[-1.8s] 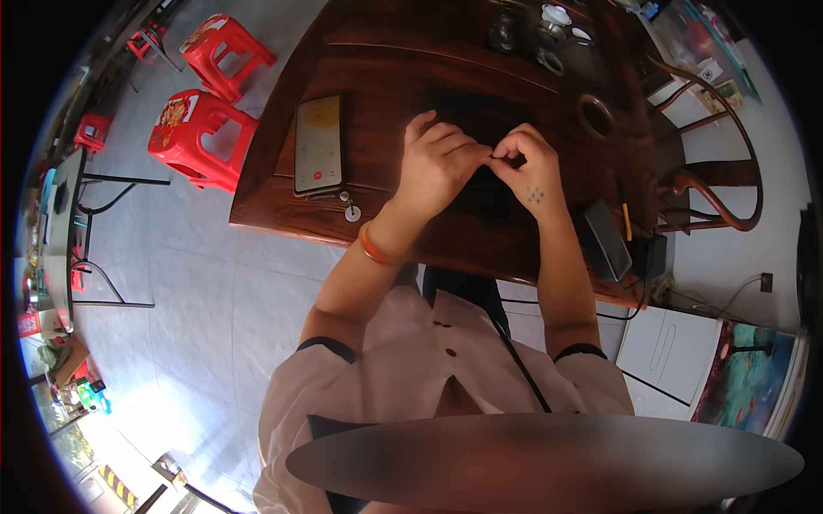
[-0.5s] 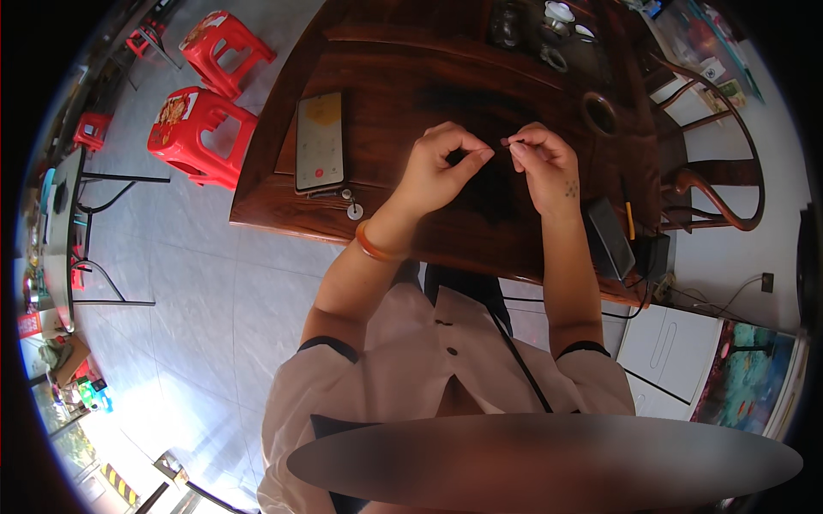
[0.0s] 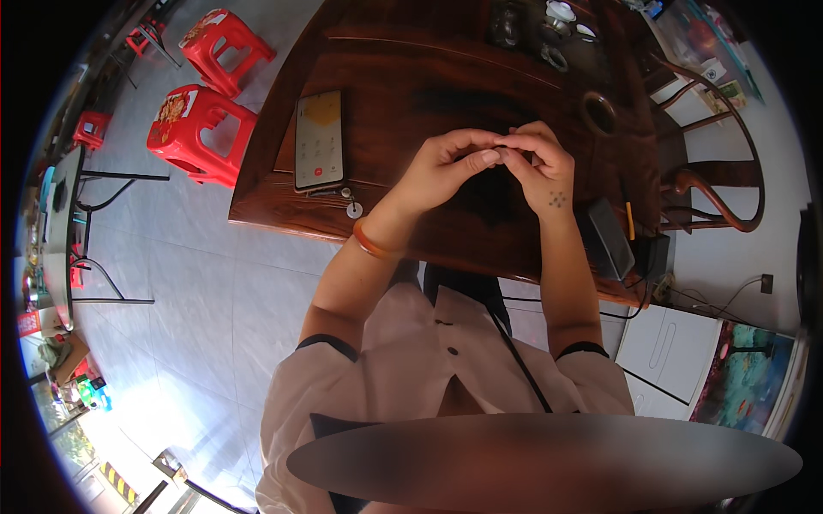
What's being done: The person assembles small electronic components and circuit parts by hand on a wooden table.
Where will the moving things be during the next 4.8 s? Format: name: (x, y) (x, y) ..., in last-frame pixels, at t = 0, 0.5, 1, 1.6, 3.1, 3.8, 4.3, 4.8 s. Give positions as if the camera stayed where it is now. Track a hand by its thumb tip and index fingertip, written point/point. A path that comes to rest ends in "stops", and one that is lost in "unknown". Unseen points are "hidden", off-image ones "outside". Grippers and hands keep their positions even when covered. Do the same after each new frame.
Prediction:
thin black cord: (499, 149) (493, 140) (494, 143) (508, 124) hidden hidden hidden hidden
thin black cord: hidden hidden hidden hidden (468, 120) (486, 116) (470, 133) (490, 139)
left hand: (492, 151)/(500, 147) (481, 147)/(483, 136) (486, 152)/(487, 145) (470, 136)/(468, 135) (437, 106)/(456, 104) (460, 121)/(461, 105) (462, 138)/(466, 119) (483, 148)/(489, 136)
right hand: (500, 152)/(501, 138) (500, 147)/(502, 134) (503, 144)/(505, 141) (508, 131)/(512, 122) (487, 142)/(482, 134) (506, 134)/(512, 121) (474, 150)/(478, 138) (494, 143)/(493, 131)

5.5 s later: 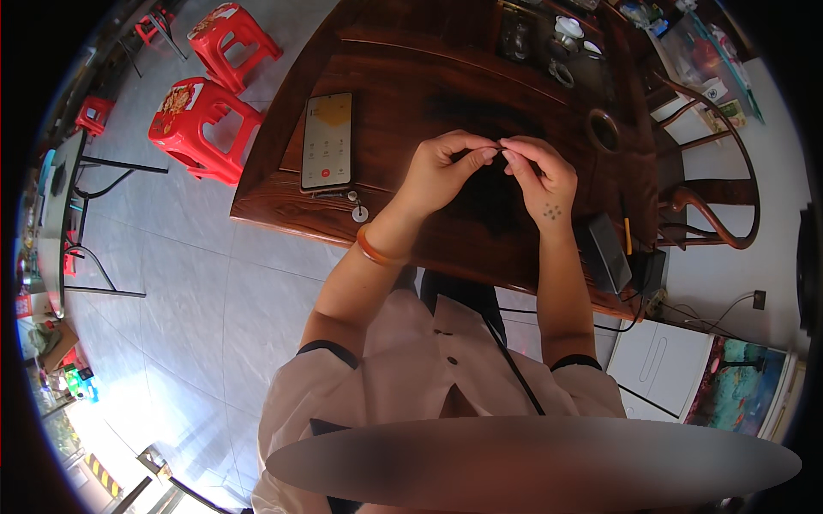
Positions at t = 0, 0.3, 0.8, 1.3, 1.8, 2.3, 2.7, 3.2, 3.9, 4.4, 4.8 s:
thin black cord: (499, 146) (497, 146) (496, 150) (495, 155) (503, 166) (503, 156) (495, 156) (514, 161) (502, 154) (505, 159) (524, 149)
left hand: (488, 154)/(495, 147) (488, 152)/(488, 145) (481, 152)/(482, 147) (479, 159)/(491, 153) (490, 170)/(496, 163) (496, 161)/(494, 156) (494, 164)/(494, 159) (492, 170)/(486, 169) (489, 160)/(493, 153) (493, 166)/(493, 163) (485, 175)/(482, 170)
right hand: (507, 150)/(505, 140) (508, 149)/(509, 136) (502, 156)/(503, 148) (500, 159)/(501, 153) (496, 171)/(512, 166) (509, 155)/(501, 158) (497, 164)/(501, 144) (527, 162)/(529, 153) (508, 161)/(512, 151) (509, 157)/(514, 152) (527, 154)/(530, 148)

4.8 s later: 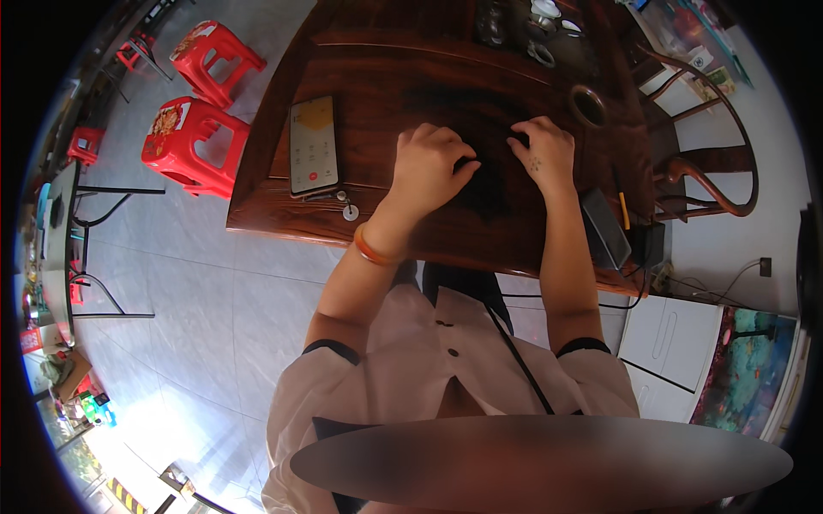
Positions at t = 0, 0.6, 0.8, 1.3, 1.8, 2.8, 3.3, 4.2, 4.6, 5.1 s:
thin black cord: hidden (485, 134) (490, 145) (468, 112) (484, 107) (482, 132) (479, 132) (478, 134) (486, 142) (489, 138)
left hand: (471, 162)/(468, 158) (478, 146)/(484, 119) (482, 153)/(489, 139) (431, 112)/(438, 103) (421, 110)/(428, 104) (474, 138)/(476, 131) (473, 141)/(477, 135) (468, 141)/(469, 135) (472, 145)/(474, 138) (477, 155)/(483, 150)
right hand: (514, 138)/(516, 132) (491, 137)/(502, 128) (482, 152)/(499, 134) (500, 127)/(496, 118) (540, 117)/(536, 111) (486, 140)/(485, 127) (484, 144)/(482, 128) (487, 142)/(487, 131) (493, 146)/(491, 146) (493, 136)/(493, 133)

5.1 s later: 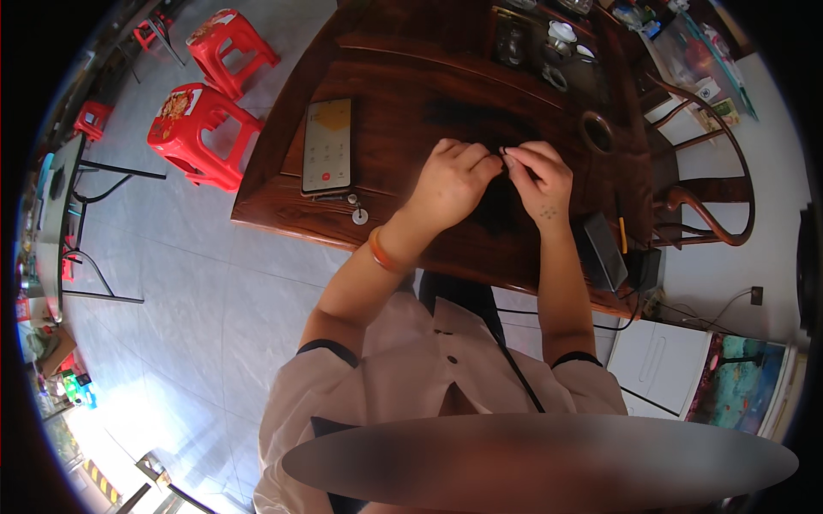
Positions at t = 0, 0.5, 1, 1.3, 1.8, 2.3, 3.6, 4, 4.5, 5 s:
thin black cord: (503, 155) (498, 169) (500, 164) (504, 158) (502, 162) (504, 167) (523, 157) hidden hidden hidden
thin black cord: hidden hidden hidden hidden hidden hidden hidden (526, 146) (492, 157) (495, 125)
left hand: (489, 171)/(496, 167) (483, 171)/(490, 167) (489, 168)/(491, 162) (488, 162)/(492, 155) (491, 166)/(494, 167) (495, 172)/(502, 172) (476, 170)/(478, 164) (482, 154)/(489, 139) (485, 156)/(500, 154) (437, 116)/(449, 114)
right hand: (507, 154)/(507, 152) (498, 173)/(508, 171) (499, 169)/(501, 164) (519, 155)/(505, 157) (506, 167)/(507, 157) (505, 172)/(505, 162) (526, 162)/(529, 156) (532, 152)/(534, 144) (485, 187)/(494, 136) (539, 139)/(537, 133)

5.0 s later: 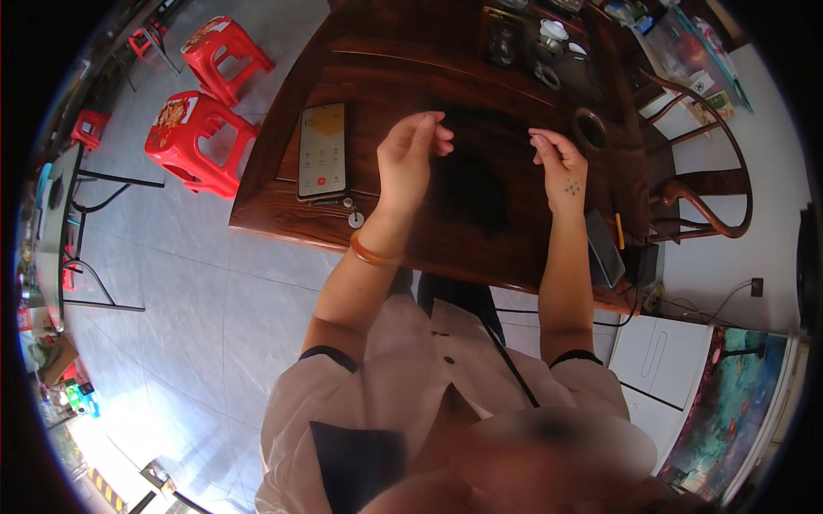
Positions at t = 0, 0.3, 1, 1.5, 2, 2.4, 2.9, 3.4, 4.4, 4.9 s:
thin black cord: (486, 125) (504, 131) (494, 150) (496, 154) (491, 153) stops
left hand: (428, 118)/(441, 116) (457, 136)/(461, 132) (477, 158)/(483, 150) (485, 157)/(489, 141) (483, 161)/(484, 157) (480, 162)/(480, 158) (475, 161)/(477, 158) (480, 173)/(484, 168) (486, 166)/(486, 162) (484, 165)/(487, 161)
right hand: (531, 138)/(529, 131) (548, 137)/(548, 127) (500, 156)/(501, 145) (498, 157)/(501, 147) (495, 160)/(495, 148) (494, 162)/(496, 145) (494, 164)/(495, 156) (494, 165)/(494, 157) (501, 164)/(492, 163) (496, 166)/(494, 150)

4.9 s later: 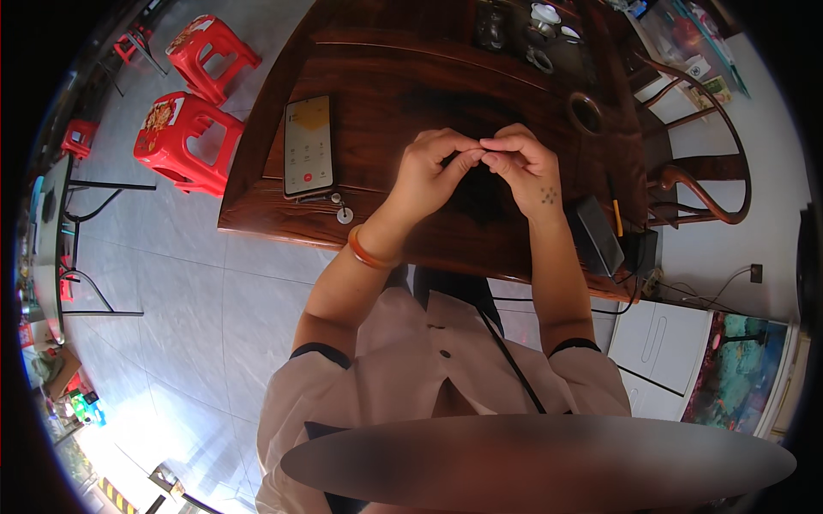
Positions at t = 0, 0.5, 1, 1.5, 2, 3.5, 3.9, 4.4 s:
thin black cord: hidden hidden hidden hidden hidden (456, 132) (477, 115) (482, 136)
left hand: (475, 154)/(478, 150) (465, 146)/(466, 145) (475, 154)/(480, 150) (468, 150)/(472, 144) (473, 161)/(478, 158) (421, 115)/(424, 111) (409, 108)/(412, 106) (470, 138)/(470, 134)
right hand: (488, 155)/(485, 138) (512, 149)/(510, 145) (489, 154)/(493, 143) (490, 154)/(491, 146) (495, 146)/(499, 141) (473, 151)/(468, 136) (530, 125)/(532, 119) (490, 143)/(486, 132)

